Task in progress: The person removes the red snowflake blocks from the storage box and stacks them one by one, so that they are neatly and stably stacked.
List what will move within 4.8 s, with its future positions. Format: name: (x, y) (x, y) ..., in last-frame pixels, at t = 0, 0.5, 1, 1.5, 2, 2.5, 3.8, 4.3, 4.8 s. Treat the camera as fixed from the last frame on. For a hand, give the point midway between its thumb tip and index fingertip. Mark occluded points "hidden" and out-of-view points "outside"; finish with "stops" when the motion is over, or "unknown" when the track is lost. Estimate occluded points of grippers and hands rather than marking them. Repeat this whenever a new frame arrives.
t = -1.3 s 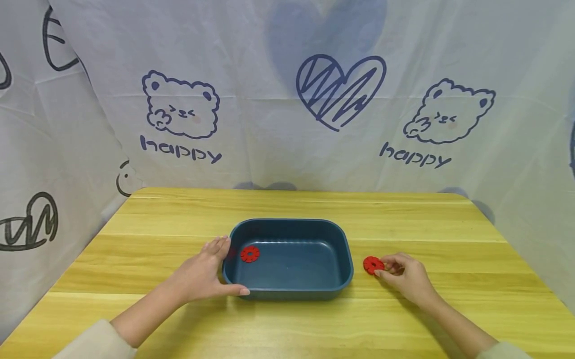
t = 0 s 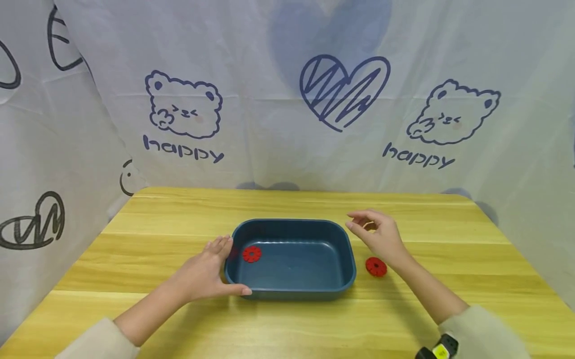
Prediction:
red snowflake block: (252, 254) (252, 254) (252, 254) (252, 254) (252, 254) (252, 254) (265, 254) (273, 251) (276, 249)
right hand: (342, 218) (313, 218) (282, 220) (263, 226) (256, 237) (256, 248) (269, 249) (276, 247) (279, 246)

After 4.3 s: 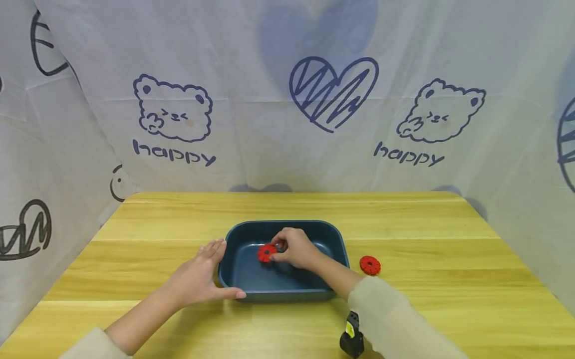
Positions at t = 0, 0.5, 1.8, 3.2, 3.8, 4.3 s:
red snowflake block: (267, 253) (269, 251) (310, 248) (356, 251) (368, 260) (369, 262)
right hand: (270, 249) (272, 248) (310, 247) (356, 250) (367, 258) (368, 260)

